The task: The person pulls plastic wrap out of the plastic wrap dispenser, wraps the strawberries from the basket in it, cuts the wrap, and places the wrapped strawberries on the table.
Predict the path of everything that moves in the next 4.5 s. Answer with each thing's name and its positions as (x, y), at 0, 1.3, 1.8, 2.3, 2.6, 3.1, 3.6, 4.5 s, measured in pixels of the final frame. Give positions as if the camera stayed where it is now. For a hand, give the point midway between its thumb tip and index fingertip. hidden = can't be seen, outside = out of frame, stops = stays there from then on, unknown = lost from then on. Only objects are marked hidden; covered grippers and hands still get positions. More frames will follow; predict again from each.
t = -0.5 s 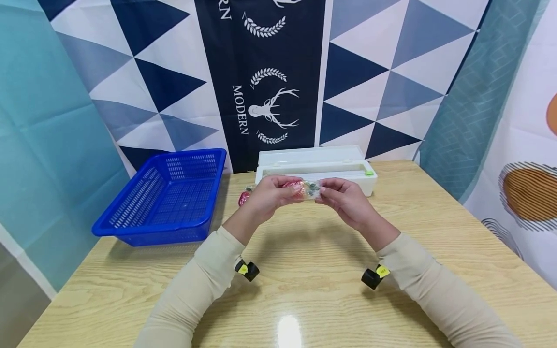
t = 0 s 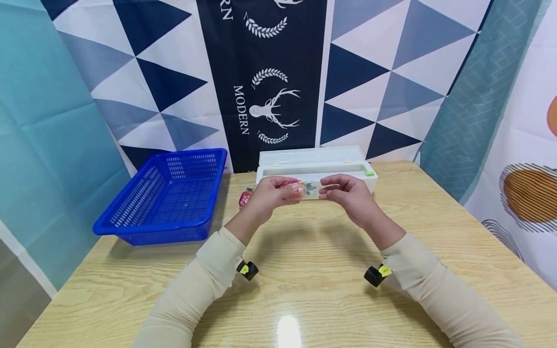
plastic-wrapped red strawberry: (301, 189) (305, 195) (306, 206) (300, 207) (289, 206) (267, 206) (256, 203) hidden
left hand: (308, 185) (315, 194) (321, 207) (315, 210) (305, 210) (281, 208) (265, 208) (257, 209)
right hand: (332, 188) (326, 197) (324, 205) (323, 201) (327, 193) (335, 192) (338, 198) unknown

